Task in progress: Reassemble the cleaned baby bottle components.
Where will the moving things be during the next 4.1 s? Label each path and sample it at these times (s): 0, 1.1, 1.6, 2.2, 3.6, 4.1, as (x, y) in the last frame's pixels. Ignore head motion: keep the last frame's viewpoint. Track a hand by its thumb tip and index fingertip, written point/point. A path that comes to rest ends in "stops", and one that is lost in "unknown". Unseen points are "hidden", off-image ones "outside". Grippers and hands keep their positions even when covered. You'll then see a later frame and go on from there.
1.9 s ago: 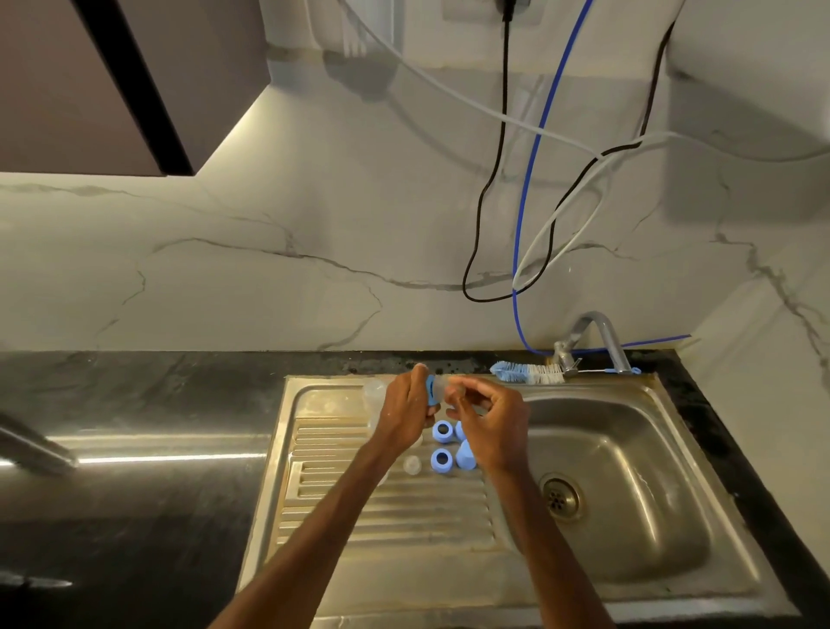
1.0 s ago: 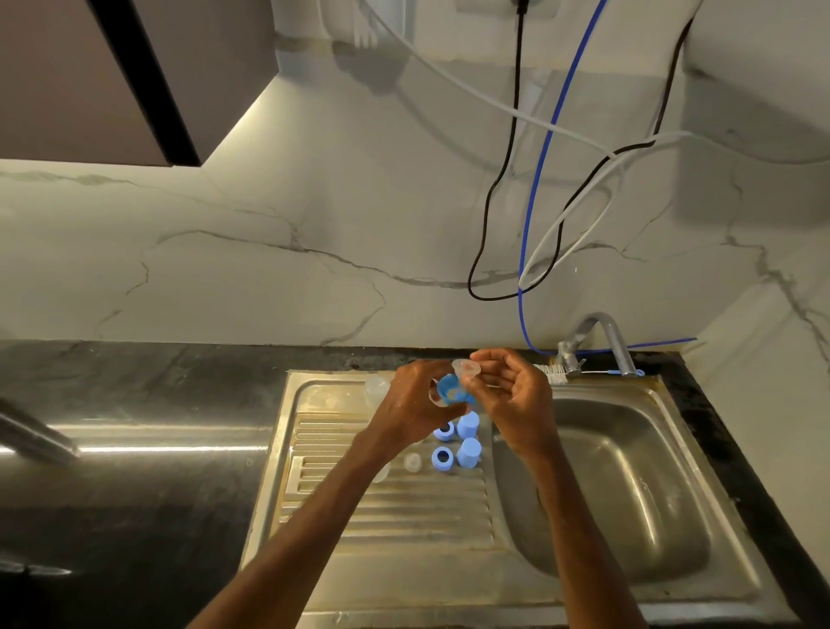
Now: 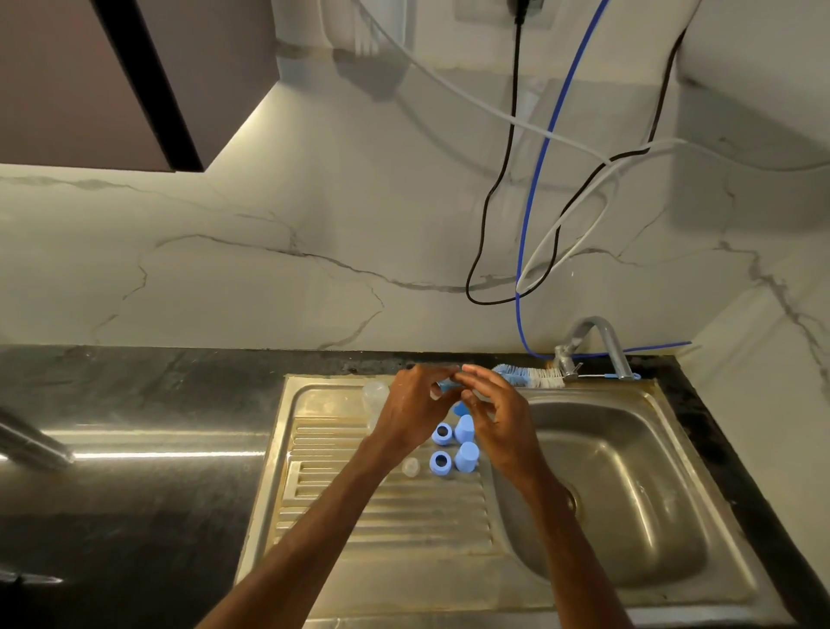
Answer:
clear silicone nipple: hidden hidden (467, 392) hidden (445, 381) (452, 380)
printed clear baby bottle: (375, 396) (375, 396) (375, 396) (375, 396) hidden (384, 371)
left hand: (465, 385)/(466, 374) (447, 363)/(456, 386) (448, 382)/(460, 385) (451, 373)/(460, 372) (408, 370)/(387, 360) (399, 375)/(383, 360)
right hand: (465, 388)/(457, 371) (461, 385)/(459, 379) (470, 384)/(469, 383) (461, 382)/(463, 371) (441, 378)/(443, 371) (447, 381)/(449, 367)

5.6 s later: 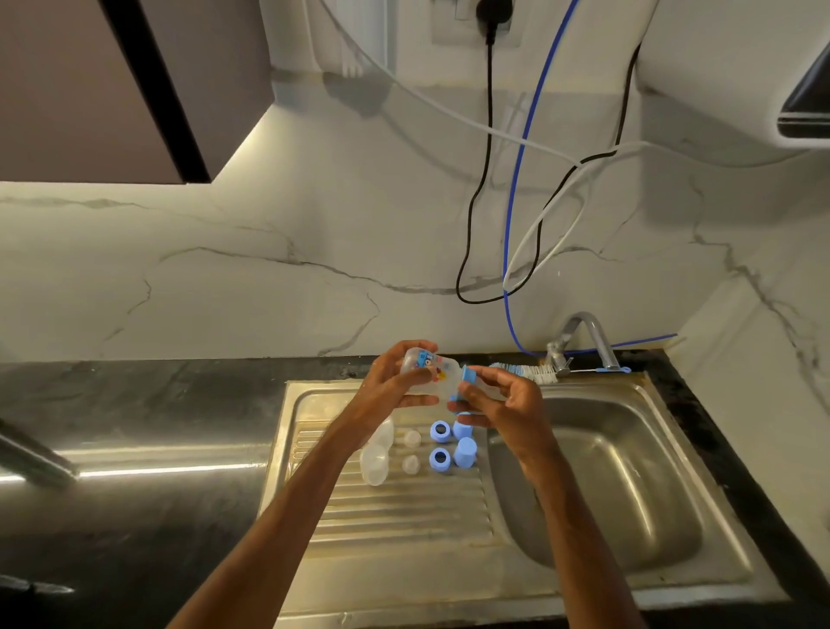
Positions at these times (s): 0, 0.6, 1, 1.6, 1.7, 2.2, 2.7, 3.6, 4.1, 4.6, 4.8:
bright blue screw ring: (467, 381) (474, 385) (475, 387) (439, 351) (433, 356) (431, 350) (444, 362) (444, 375) (449, 367) hidden hidden
clear silicone nipple: (481, 385) (490, 389) (474, 371) (454, 349) (446, 354) (443, 347) hidden hidden hidden hidden hidden
printed clear baby bottle: (432, 371) (440, 373) (441, 376) (410, 354) (404, 359) (406, 354) (414, 365) (411, 373) (419, 366) (413, 384) (385, 395)
dark blue domed cap: (461, 405) (461, 405) (461, 405) (461, 405) (461, 405) (457, 391) (464, 363) (461, 376) (463, 370) (426, 362) (390, 373)
left hand: (435, 370)/(436, 349) (444, 373)/(445, 352) (445, 378)/(446, 355) (417, 352)/(409, 344) (412, 353)/(402, 347) (410, 348)/(403, 344) (413, 355)/(415, 350) (419, 368)/(412, 355) (428, 379)/(423, 345) (389, 380)/(394, 370) (369, 387)/(375, 378)
right hand: (466, 381)/(465, 374) (473, 387)/(473, 380) (471, 381)/(467, 383) (477, 354)/(474, 358) (466, 376)/(470, 371) (453, 394)/(456, 387) (466, 368)/(464, 346) (445, 367)/(446, 365) (452, 356)/(447, 361) (415, 379)/(424, 360) (383, 391)/(389, 371)

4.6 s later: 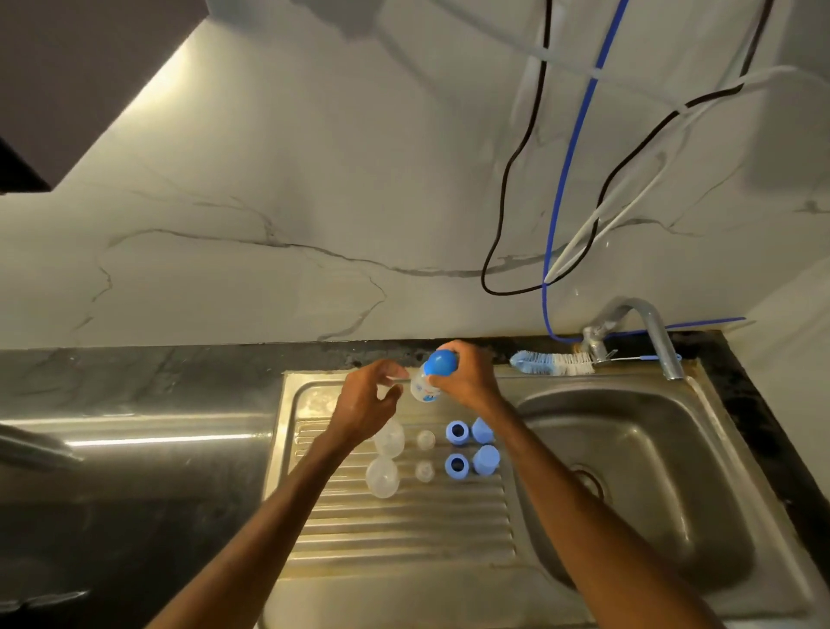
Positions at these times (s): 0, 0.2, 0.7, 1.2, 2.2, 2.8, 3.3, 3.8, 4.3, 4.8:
printed clear baby bottle: (425, 386) (394, 395) stops
dark blue domed cap: (441, 363) (399, 373) (390, 380) stops
light blue screw ring: (456, 432) (456, 432) (456, 432) (456, 432) (458, 406) (476, 426) (488, 438) (494, 440) (503, 441) (507, 450)
clear silicone nipple: (425, 440) (425, 440) (425, 440) hidden hidden (463, 409) (480, 428) (499, 439) (518, 451) (520, 452)
left hand: (396, 388)/(403, 376) (374, 393)/(380, 382) (377, 408)/(381, 399) (431, 420)/(433, 404) (430, 418)/(438, 390) (469, 410)/(465, 410) (478, 438)/(481, 424) (488, 450)/(492, 449) (507, 445)/(510, 421) (511, 445)/(514, 432)
right hand: (428, 383)/(438, 359) (391, 393)/(398, 369) (386, 400)/(390, 368) (465, 421)/(460, 403) (450, 409)/(458, 395) (485, 436)/(485, 411) (496, 452)/(499, 425) (509, 463)/(513, 438) (522, 458)/(522, 449) (532, 461)/(526, 451)

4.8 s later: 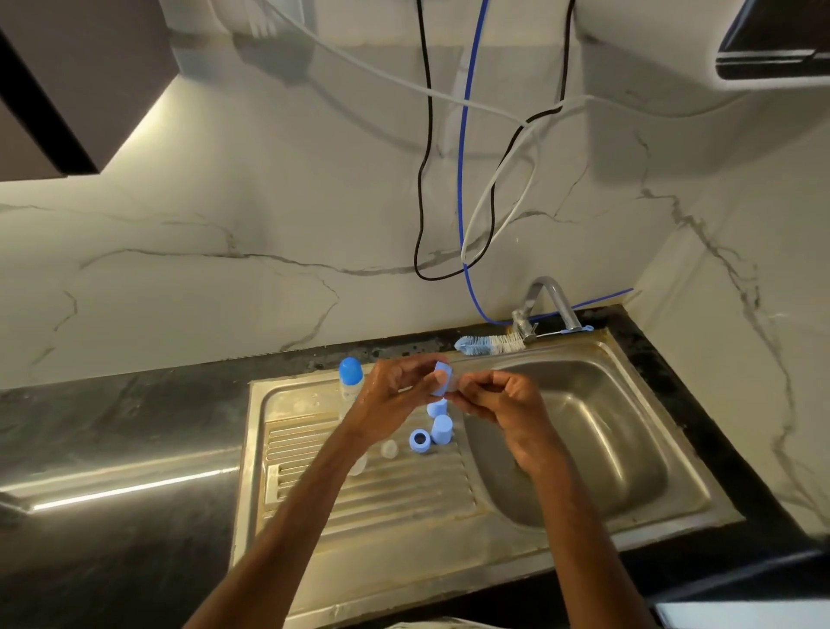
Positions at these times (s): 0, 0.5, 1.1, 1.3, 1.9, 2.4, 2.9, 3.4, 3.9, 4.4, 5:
light blue screw ring: (442, 379) (438, 366) (430, 372) (434, 376) (428, 373) (409, 377) (413, 382) (425, 382) (448, 389) (461, 399) (452, 393)
clear silicone nipple: (455, 385) (447, 373) (445, 379) (444, 381) (431, 382) (421, 383) (425, 387) (440, 386) (467, 391) hidden hidden
plain clear baby bottle: (351, 418) (351, 418) (351, 418) (351, 418) (351, 418) (351, 418) (358, 411) (379, 390) (406, 386) (416, 391) (411, 374)
left hand: (442, 368)/(446, 365) (439, 358)/(439, 382) (430, 365)/(439, 369) (433, 371)/(442, 377) (423, 367)/(435, 373) (359, 386)/(337, 386) (370, 413)/(348, 403) (365, 378)/(371, 375) (396, 377)/(401, 369) (411, 401)/(413, 361) (430, 378)/(429, 370)
right hand: (463, 385)/(459, 382) (448, 370)/(451, 361) (446, 386)/(448, 374) (451, 376)/(453, 370) (436, 382)/(441, 370) (419, 383)/(422, 372) (421, 387)/(426, 379) (432, 390)/(432, 363) (443, 401)/(445, 369) (459, 367)/(450, 406) (448, 390)/(446, 388)

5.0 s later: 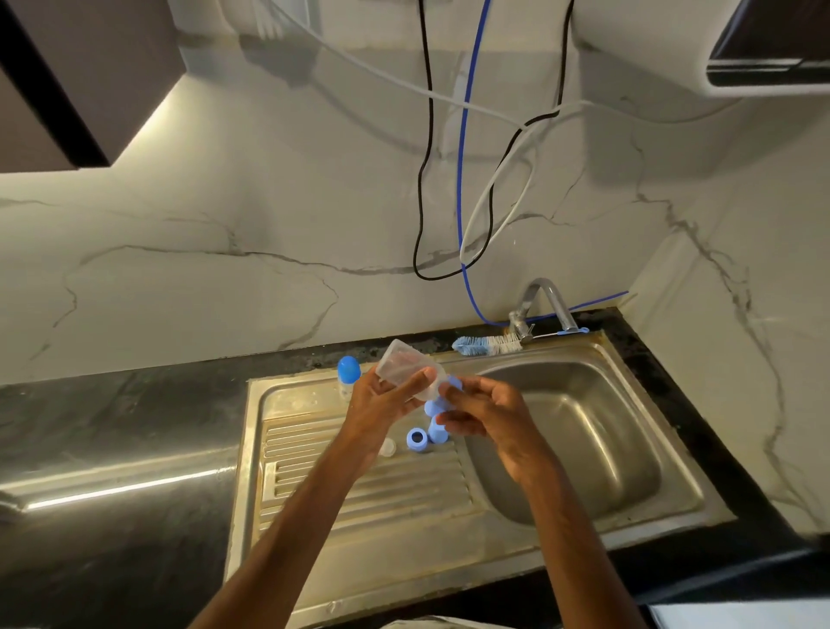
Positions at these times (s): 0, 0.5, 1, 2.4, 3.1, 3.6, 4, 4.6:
light blue screw ring: (450, 389) (437, 388) (437, 387) (413, 342) (402, 351) (417, 360) (417, 359) (401, 368)
plain clear baby bottle: (410, 370) (400, 365) (404, 359) (389, 344) (378, 357) (389, 366) (392, 369) (394, 384)
light blue bottle cap: (433, 407) (433, 407) (433, 407) (433, 407) (442, 350) (439, 350) (436, 351) (408, 354)
left hand: (429, 374)/(428, 366) (419, 366)/(419, 357) (422, 360)/(430, 356) (411, 357)/(403, 329) (402, 365)/(391, 340) (413, 375)/(405, 345) (411, 383)/(400, 346) (359, 389)/(352, 370)
right hand: (446, 385)/(445, 385) (437, 382)/(431, 382) (442, 367)/(433, 384) (434, 331)/(426, 349) (441, 352)/(442, 345) (428, 356)/(430, 344) (423, 347)/(429, 347) (397, 376)/(407, 354)

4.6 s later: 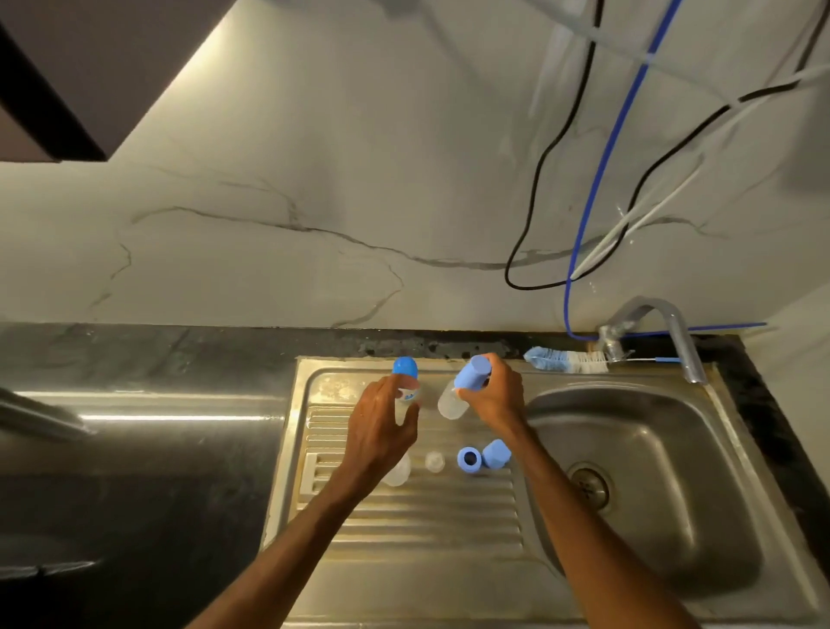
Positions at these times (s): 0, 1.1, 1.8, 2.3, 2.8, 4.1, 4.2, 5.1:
light blue screw ring: (464, 383) (442, 373) stops
plain clear baby bottle: (454, 401) (440, 387) stops
light blue bottle cap: (476, 371) (444, 360) stops
light blue screw ring: (469, 459) (469, 459) (461, 452) (488, 430) (502, 449) (523, 463) (525, 469) (519, 480)
clear silicone nipple: (434, 462) (434, 462) (443, 439) (450, 421) (494, 430) hidden hidden (536, 492)
left hand: (416, 409)/(411, 386) (413, 431)/(419, 418) (437, 451)/(440, 437) (462, 423)/(458, 420) (490, 425)/(489, 428) (528, 482)/(534, 457) (529, 488)/(539, 470) (512, 479)/(521, 474)
right hand: (459, 393)/(474, 367) (457, 423)/(471, 393) (463, 459)/(463, 455) (488, 437)/(491, 422) (497, 463)/(510, 437) (537, 485)/(536, 464) (537, 492)/(538, 467) (549, 491)/(543, 475)

